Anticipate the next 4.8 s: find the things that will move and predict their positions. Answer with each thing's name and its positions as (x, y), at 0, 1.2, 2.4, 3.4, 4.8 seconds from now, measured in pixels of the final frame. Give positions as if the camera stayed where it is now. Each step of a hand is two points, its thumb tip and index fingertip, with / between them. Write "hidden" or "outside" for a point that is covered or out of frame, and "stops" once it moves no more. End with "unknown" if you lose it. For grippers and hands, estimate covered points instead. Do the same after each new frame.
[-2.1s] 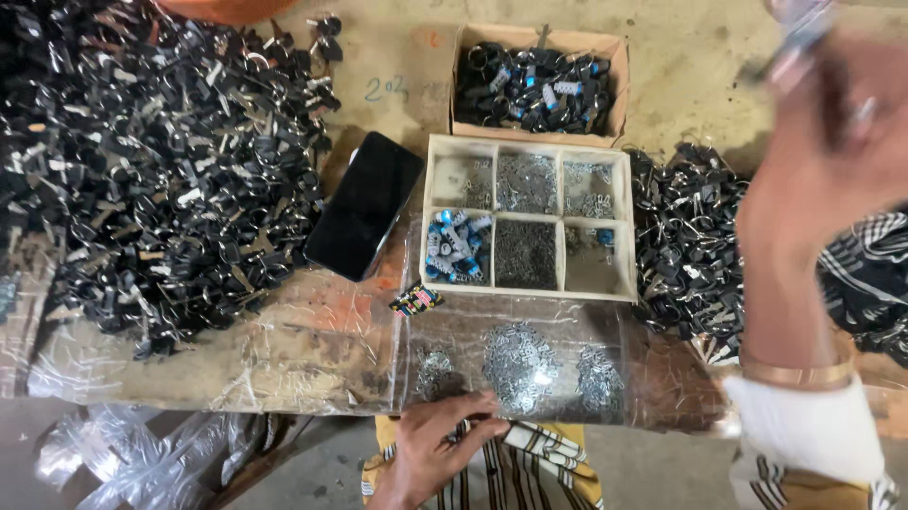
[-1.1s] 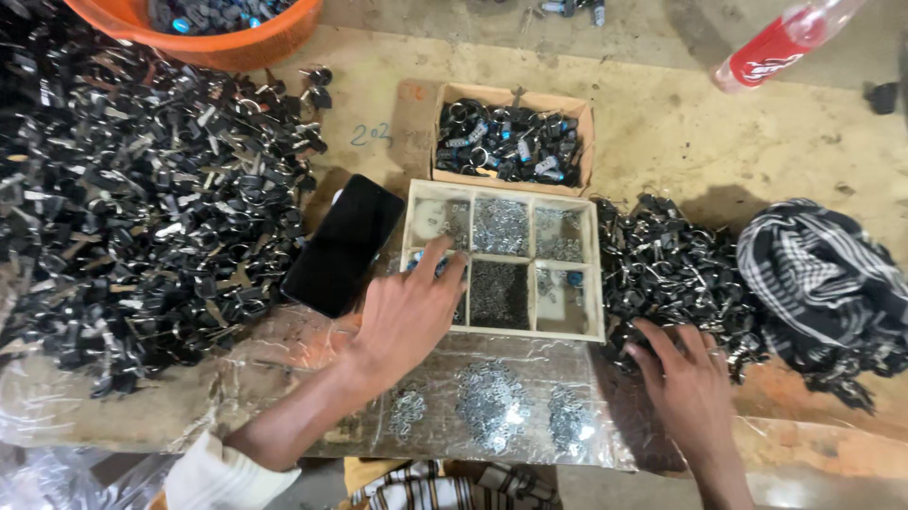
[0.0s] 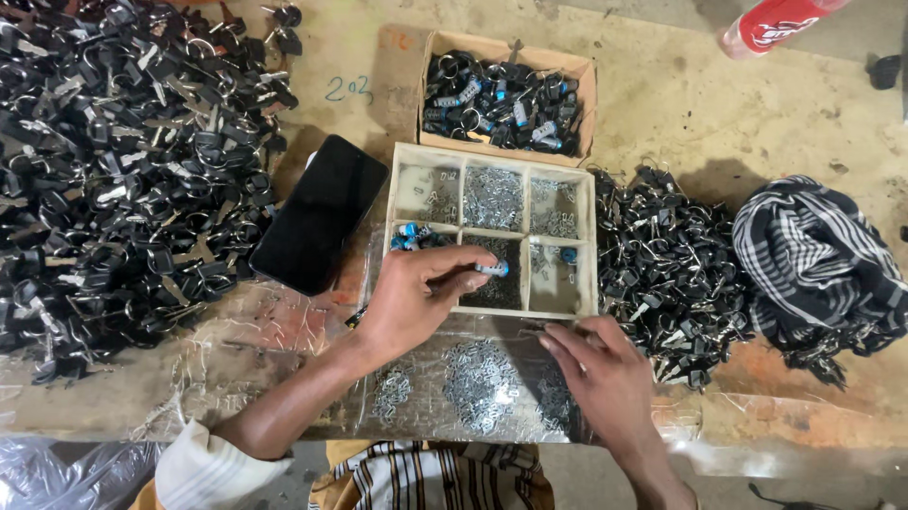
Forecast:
grey lock cylinder with blue cap: (491, 268) (480, 269) (475, 276) stops
left hand: (477, 276)/(489, 257) (466, 285)/(470, 263) (470, 288)/(469, 270) (469, 287)/(467, 268) (464, 283)/(465, 265)
right hand: (549, 344)/(553, 327) (502, 260)/(496, 252) (492, 276)/(481, 267) stops

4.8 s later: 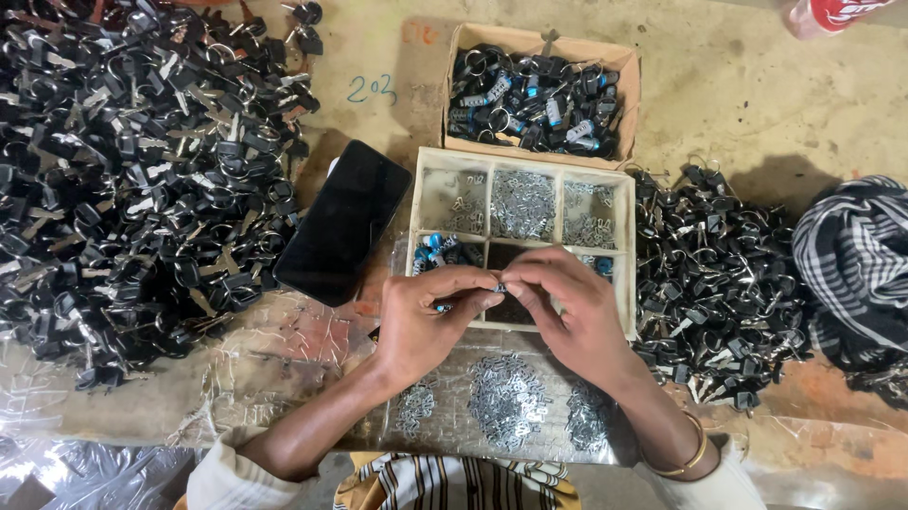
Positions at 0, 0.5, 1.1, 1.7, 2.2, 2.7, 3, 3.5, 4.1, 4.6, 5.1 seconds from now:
grey lock cylinder with blue cap: (499, 286) (502, 288) (508, 283) (507, 287) (507, 285) (509, 283) (508, 285) (501, 281) (503, 286) (470, 459) (479, 464)
left hand: (490, 296)/(492, 277) (489, 296)/(491, 279) (487, 295)/(488, 281) (485, 296)/(487, 284) (484, 294)/(489, 282) (488, 296)/(490, 284) (486, 296)/(488, 282) (486, 291)/(484, 277) (482, 302)/(482, 284) (459, 475)/(449, 450) (470, 481)/(464, 458)
right hand: (514, 288)/(510, 274) (514, 290)/(507, 275) (525, 289)/(521, 275) (522, 282)/(511, 277) (525, 280)/(516, 265) (533, 266)/(536, 262) (526, 277)/(517, 274) (517, 284)/(504, 265) (578, 378)/(584, 362) (540, 483)/(567, 443) (541, 474)/(546, 459)

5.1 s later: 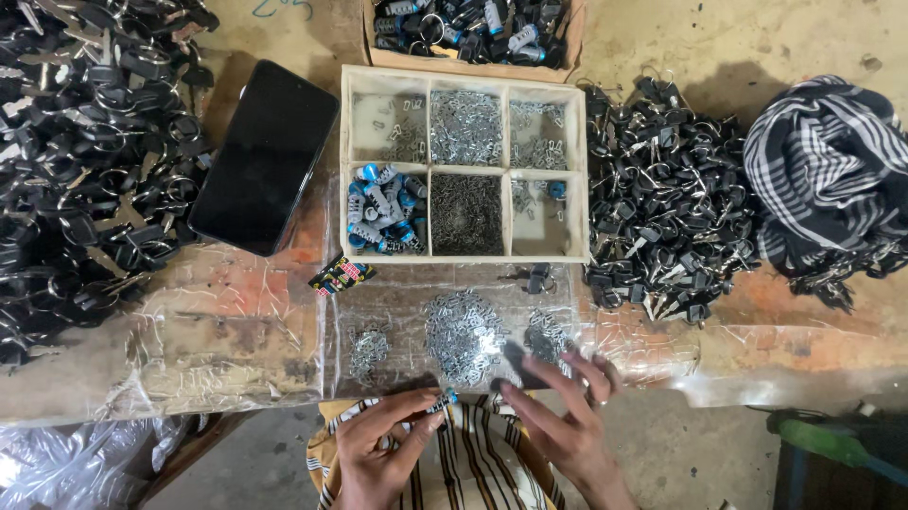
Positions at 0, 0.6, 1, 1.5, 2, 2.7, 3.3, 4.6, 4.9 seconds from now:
grey lock cylinder with blue cap: (443, 401) (449, 388) (453, 396) (436, 394) (440, 384) (419, 386) (411, 384) (451, 405) (448, 396)
left hand: (435, 418)/(428, 397) (443, 405)/(436, 386) (445, 417)/(440, 399) (430, 412)/(422, 396) (433, 401)/(425, 383) (410, 407)/(406, 392) (405, 406)/(397, 388) (439, 424)/(435, 406) (435, 416)/(432, 395)
right hand: (505, 404)/(508, 388) (476, 400)/(477, 387) (470, 407)/(470, 392) (502, 397)/(504, 386) (463, 399)/(468, 388) (432, 398)/(424, 378) (444, 404)/(435, 396) (514, 398)/(517, 384) (517, 392)/(528, 384)

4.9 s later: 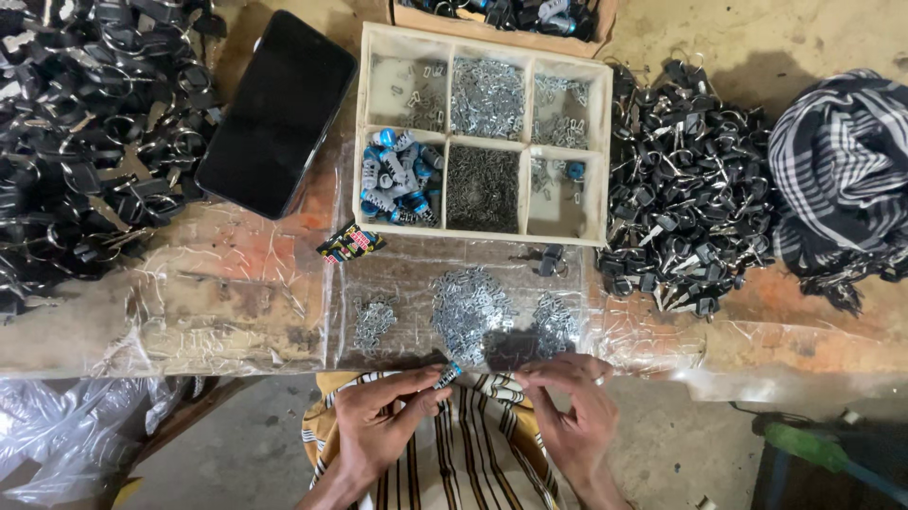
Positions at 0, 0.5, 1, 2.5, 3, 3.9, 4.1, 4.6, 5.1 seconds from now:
grey lock cylinder with blue cap: (448, 375) (451, 369) (462, 384) (357, 370) (422, 359) (438, 359) (441, 358) (443, 361) (460, 390)
left hand: (435, 394)/(432, 373) (444, 388)/(438, 367) (451, 402)/(446, 386) (355, 385)/(340, 374) (416, 383)/(406, 365) (433, 377)/(422, 361) (432, 384)/(425, 367) (436, 388)/(429, 375) (448, 412)/(463, 400)
right hand: (519, 375)/(530, 368) (467, 385)/(500, 347) (520, 359)/(527, 341) (411, 383)/(391, 358) (471, 357)/(477, 347) (452, 375)/(503, 322) (456, 378)/(493, 324) (457, 379)/(473, 343) (464, 424)/(480, 388)

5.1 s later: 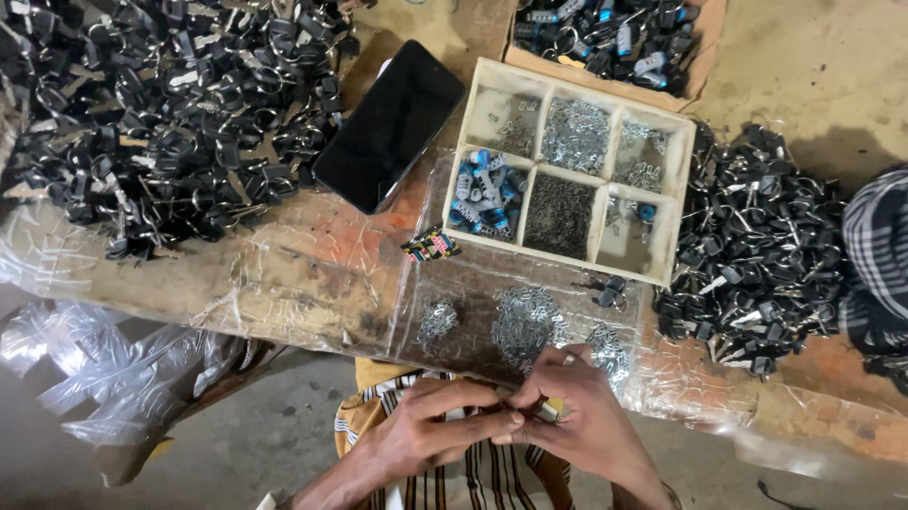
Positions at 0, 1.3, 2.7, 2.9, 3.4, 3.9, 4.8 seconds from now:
grey lock cylinder with blue cap: (504, 407) (492, 390) hidden hidden hidden hidden hidden
black-headed keys on a ring: (607, 292) (552, 393) hidden hidden hidden hidden hidden
black-headed keys on a ring: hidden hidden hidden hidden (702, 307) (727, 337) hidden
left hand: (490, 426)/(509, 417) (494, 393)/(494, 377) (454, 391)/(458, 384) (458, 360)/(456, 348) (521, 211)/(515, 186) (506, 194)/(508, 180) (538, 213)/(562, 190)
right hand: (502, 441)/(523, 409) (521, 397)/(524, 380) (707, 141)/(701, 130) (695, 255)/(706, 240) (703, 303)/(715, 292) (692, 311)/(718, 331) (601, 270)/(605, 256)

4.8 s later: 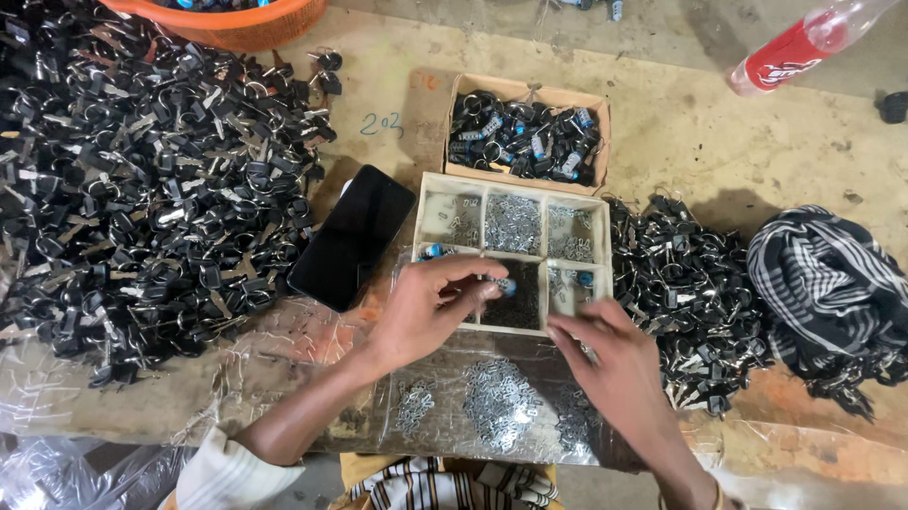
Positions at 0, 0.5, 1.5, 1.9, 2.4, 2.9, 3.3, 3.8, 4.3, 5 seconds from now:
grey lock cylinder with blue cap: (498, 286) (502, 284) (503, 292) (497, 297) (494, 299) (501, 292) (502, 295) (498, 303) (495, 307) (502, 294)
left hand: (488, 291)/(504, 270) (492, 301)/(494, 277) (491, 308)/(494, 286) (492, 310)/(493, 290) (491, 309)/(492, 291) (489, 309)/(492, 288) (490, 312)/(491, 292) (491, 315)/(493, 296) (490, 316)/(491, 301) (487, 308)/(490, 287)
right hand: (553, 333)/(554, 320) (525, 293)/(535, 289) (527, 292)/(522, 278) (516, 299)/(503, 290) (511, 304)/(501, 290) (522, 305)/(523, 294) (525, 292)/(533, 284) (510, 299)/(502, 296) (505, 304)/(494, 301) (523, 297)/(522, 288)

